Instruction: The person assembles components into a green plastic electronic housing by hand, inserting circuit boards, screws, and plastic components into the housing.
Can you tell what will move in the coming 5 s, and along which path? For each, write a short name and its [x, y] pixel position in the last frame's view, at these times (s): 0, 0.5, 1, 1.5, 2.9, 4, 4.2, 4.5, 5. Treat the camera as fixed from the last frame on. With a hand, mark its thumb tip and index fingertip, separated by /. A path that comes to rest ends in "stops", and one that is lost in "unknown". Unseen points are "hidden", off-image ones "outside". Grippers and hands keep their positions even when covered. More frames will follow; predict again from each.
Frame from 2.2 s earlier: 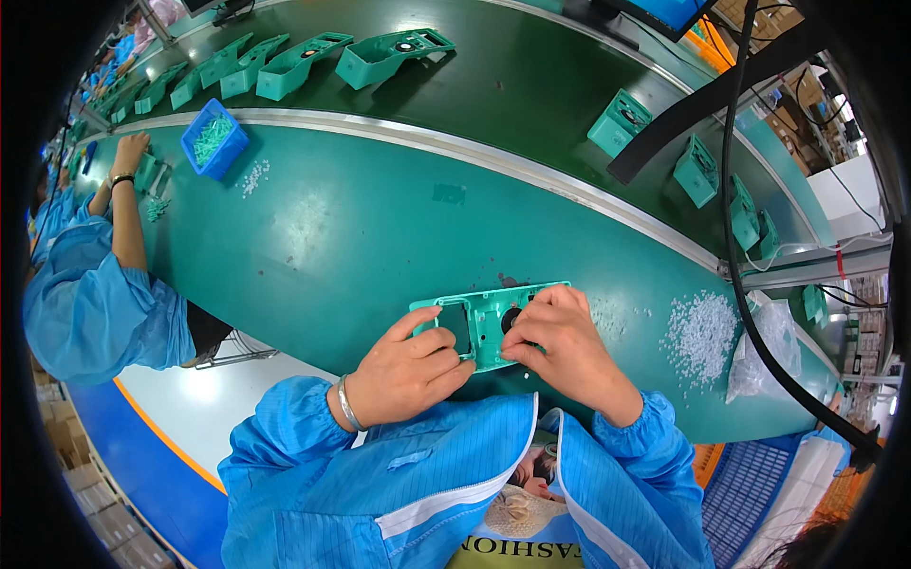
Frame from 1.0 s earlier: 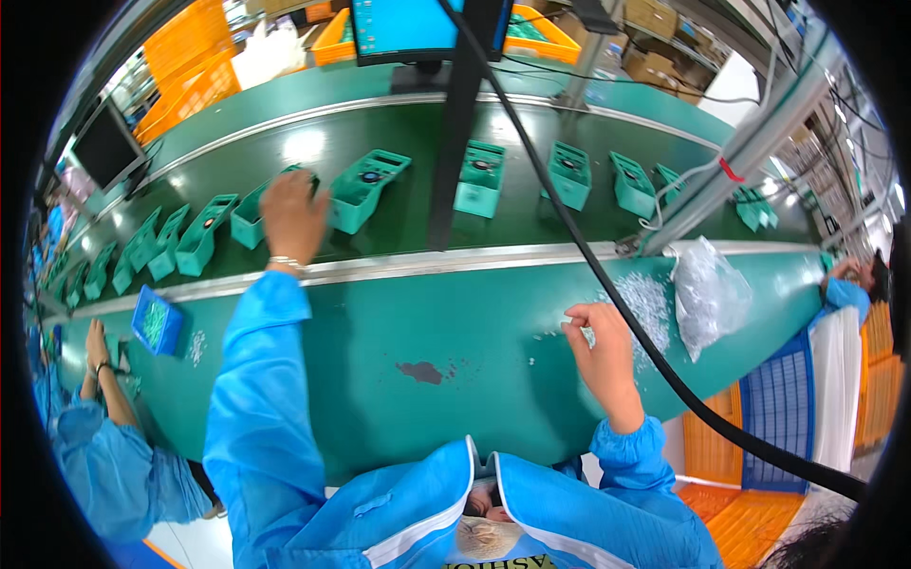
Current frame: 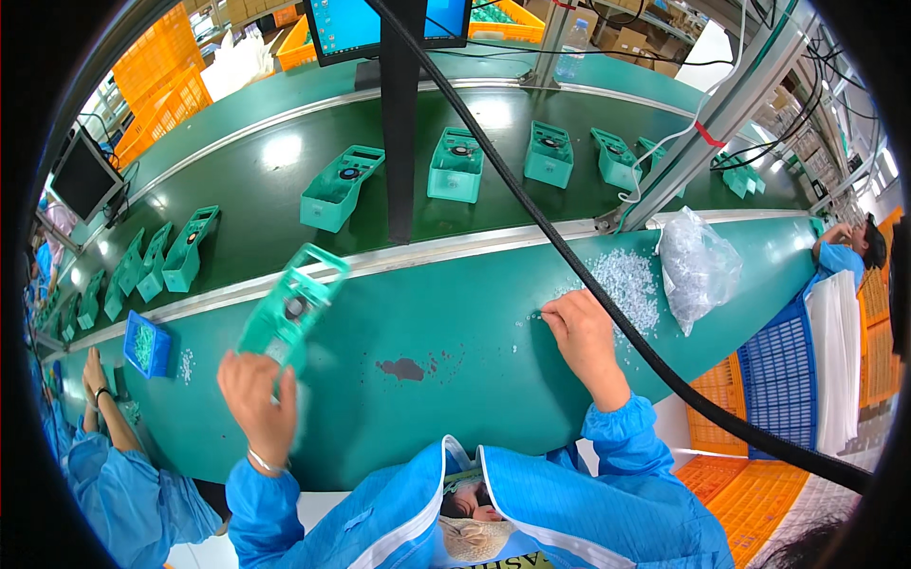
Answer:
green plastic housing: [292, 310] [391, 402] [404, 409] [411, 414] [395, 418] [392, 422] [384, 414] [367, 418] [363, 417]
left hand: [283, 370]/[273, 371] [381, 462]/[374, 461] [391, 472]/[387, 465] [396, 477]/[399, 466] [385, 479]/[387, 472] [381, 479]/[379, 474] [376, 470]/[369, 465] [363, 465]/[360, 461] [359, 465]/[357, 461]
right hand: [548, 317]/[549, 313] [544, 317]/[547, 313] [543, 317]/[543, 313] [470, 359]/[468, 354] [424, 405]/[410, 385] [534, 318]/[534, 316] [501, 343]/[501, 338] [411, 428]/[403, 423] [407, 434]/[395, 430]

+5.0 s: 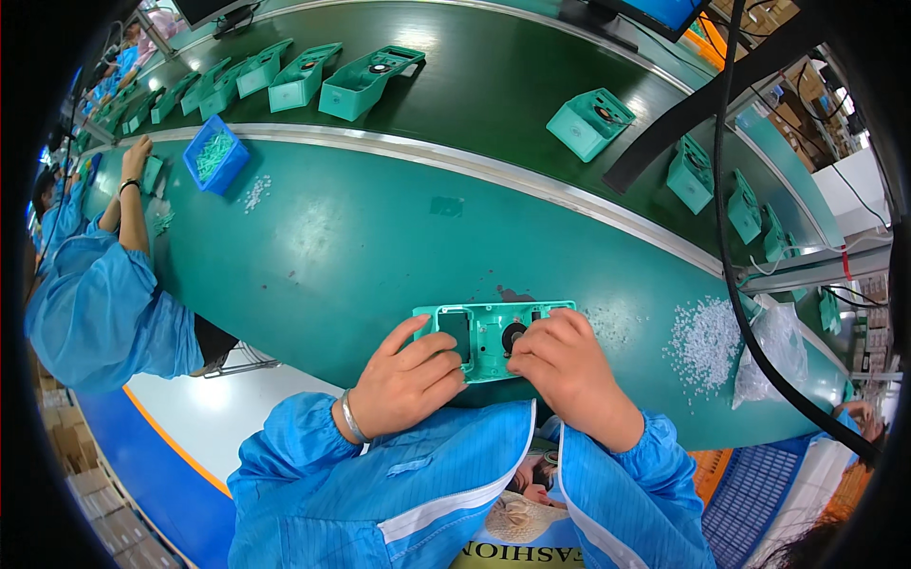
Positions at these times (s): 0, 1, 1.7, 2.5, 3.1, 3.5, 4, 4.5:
green plastic housing: [491, 340] [476, 337] [441, 183] [510, 84] stops
green plastic housing: [367, 80] [367, 80] [367, 80] [415, 68] [393, 106] [458, 335] [459, 356] [451, 358]
left hand: [451, 385]/[453, 381] [446, 381]/[445, 379] [411, 233]/[399, 230] [431, 86]/[420, 58] [379, 166]/[363, 169] [431, 393]/[427, 392] [434, 418]/[434, 413] [430, 420]/[431, 414]
right hand: [522, 376]/[516, 367] [503, 369]/[502, 359] [578, 361]/[584, 344] [635, 322]/[640, 317] [645, 326]/[647, 327] [535, 319]/[538, 311] [485, 315]/[489, 316] [484, 329]/[484, 318]

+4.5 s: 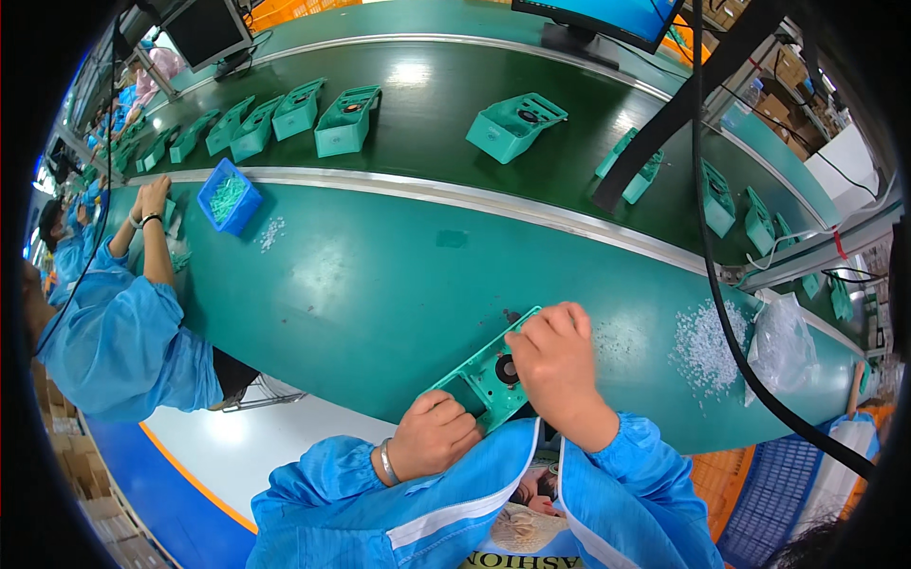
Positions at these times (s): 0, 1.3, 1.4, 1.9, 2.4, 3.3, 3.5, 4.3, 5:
green plastic housing: [491, 378] [483, 359] [482, 359] [460, 353] [454, 352] [444, 361] [444, 368] [450, 357] [450, 356]
left hand: [470, 440]/[470, 435] [450, 423]/[448, 417] [452, 423]/[450, 417] [433, 409]/[428, 406] [432, 406]/[427, 402] [447, 398]/[434, 399] [449, 402]/[435, 403] [433, 407]/[420, 406] [428, 409]/[417, 407]
right hand: [514, 351]/[514, 341] [631, 334]/[634, 331] [636, 334]/[639, 332] [499, 381]/[499, 374] [490, 383]/[487, 377] [497, 371]/[492, 366] [500, 376]/[496, 371] [481, 379]/[479, 378] [477, 380]/[473, 379]

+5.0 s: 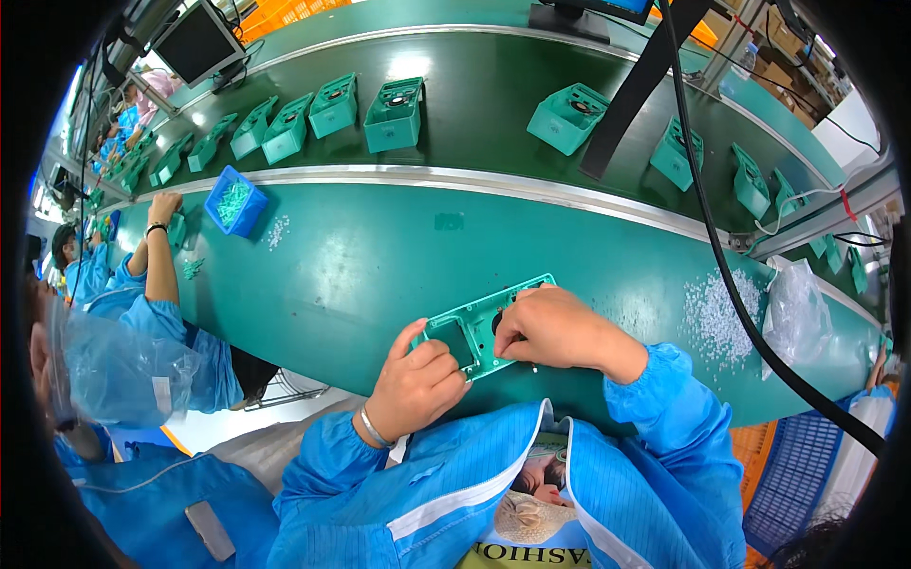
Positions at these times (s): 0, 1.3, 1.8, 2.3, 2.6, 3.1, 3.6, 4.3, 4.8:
green plastic housing: [484, 331] [481, 132] [529, 110] stops
green plastic housing: [394, 114] [394, 114] [413, 100] [392, 102] [409, 178] [489, 346] [490, 352] [481, 346] [486, 344]
left hand: [461, 387]/[451, 385] [479, 176]/[465, 177] [456, 110]/[441, 82] [391, 121]/[375, 126] [380, 242]/[364, 244] [467, 407]/[456, 407] [466, 411]/[459, 409] [447, 409]/[447, 403] [450, 410]/[447, 404]
right hand: [508, 356]/[504, 356] [655, 332]/[658, 321] [636, 303]/[640, 297] [635, 303]/[635, 299] [641, 303]/[644, 298] [528, 313]/[529, 306] [519, 314]/[519, 310] [547, 325]/[545, 302] [628, 322]/[635, 318]

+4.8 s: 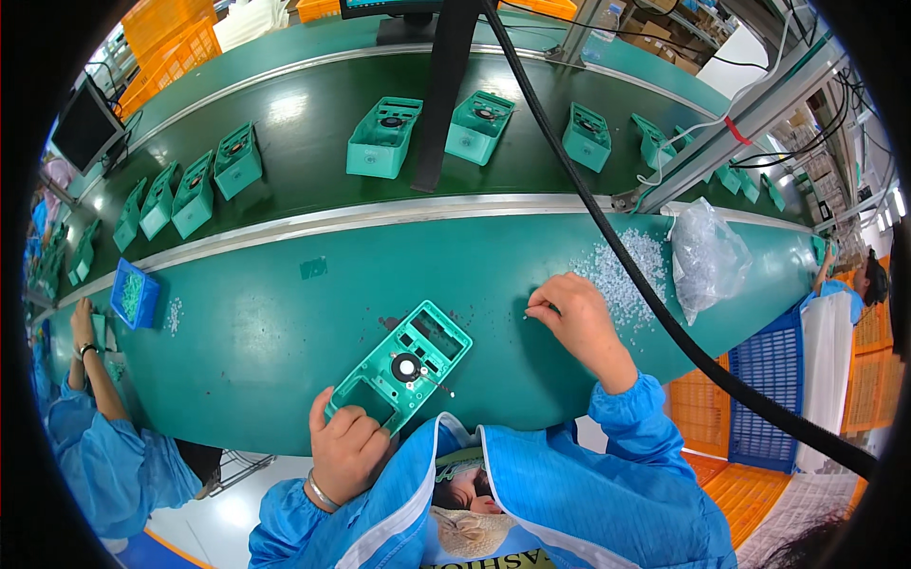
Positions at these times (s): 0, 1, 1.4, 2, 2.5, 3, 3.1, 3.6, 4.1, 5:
green plastic housing: [400, 371] [393, 378] [376, 385] [369, 395] [364, 394] [272, 220] [281, 183] [331, 149] stops
green plastic housing: [238, 161] [238, 161] [238, 161] [238, 161] [238, 161] [238, 161] [238, 161] [259, 137] [252, 145] [367, 390]
left hand: [386, 443]/[381, 438] [384, 436]/[378, 439] [383, 438]/[376, 441] [388, 439]/[374, 442] [382, 438]/[374, 439] [313, 254]/[301, 264] [320, 206]/[309, 216] [304, 127]/[279, 124] [267, 145]/[258, 152] [383, 453]/[381, 448]
right hand: [531, 311]/[537, 306] [462, 361]/[459, 354] [431, 402]/[424, 397] [428, 402]/[425, 395] [418, 397]/[417, 393] [466, 388]/[462, 374] [478, 385]/[476, 374] [539, 324]/[543, 317] [516, 317]/[519, 315] [468, 330]/[467, 323]

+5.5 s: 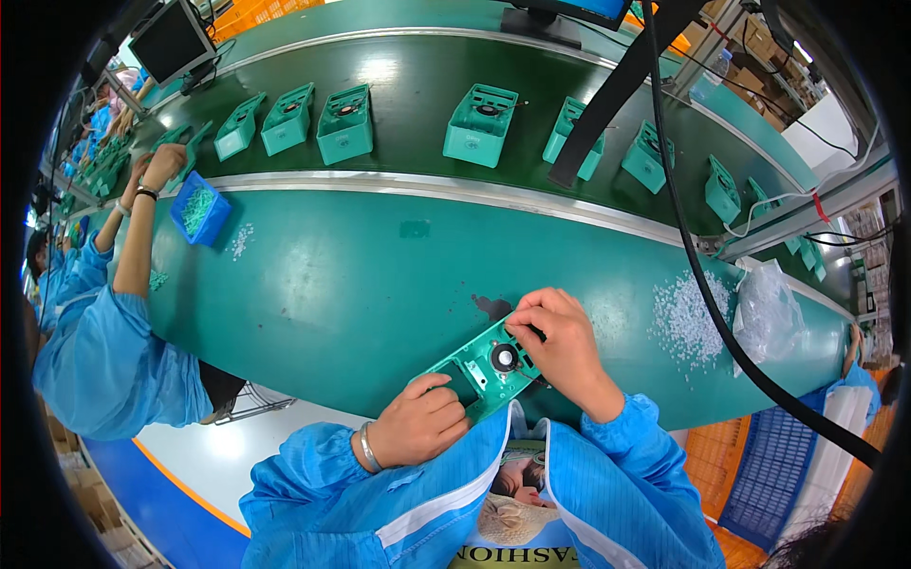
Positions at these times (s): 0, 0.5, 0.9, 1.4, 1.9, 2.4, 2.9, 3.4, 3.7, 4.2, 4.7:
green plastic housing: [480, 124] [480, 124] [480, 124] [480, 124] [480, 124] [480, 124] [480, 124] [505, 124] [540, 128] [544, 135] [544, 135]
green plastic housing: [487, 367] [470, 361] [484, 362] [485, 361] [473, 355] [467, 360] [459, 359] [408, 201] [452, 120] [453, 110] [453, 110]
green plastic housing: [344, 124] [344, 124] [344, 124] [344, 124] [344, 124] [344, 124] [344, 124] [344, 124] [344, 124] [379, 104] [364, 127]
left hand: [457, 428]/[454, 427] [435, 430]/[441, 423] [434, 431]/[438, 425] [437, 432]/[439, 424] [429, 414]/[430, 410] [431, 414]/[421, 413] [427, 415]/[421, 412] [413, 262]/[401, 269] [470, 147]/[462, 154] [390, 120]/[368, 113] [350, 175]/[336, 170]
right hand: [511, 329]/[514, 324] [500, 354]/[500, 331] [642, 342]/[647, 334] [642, 343]/[645, 340] [507, 382]/[509, 377] [495, 387]/[496, 381] [487, 381]/[488, 376] [518, 173]/[512, 132] [562, 191]/[558, 146] [644, 326]/[648, 320] [624, 336]/[626, 334]

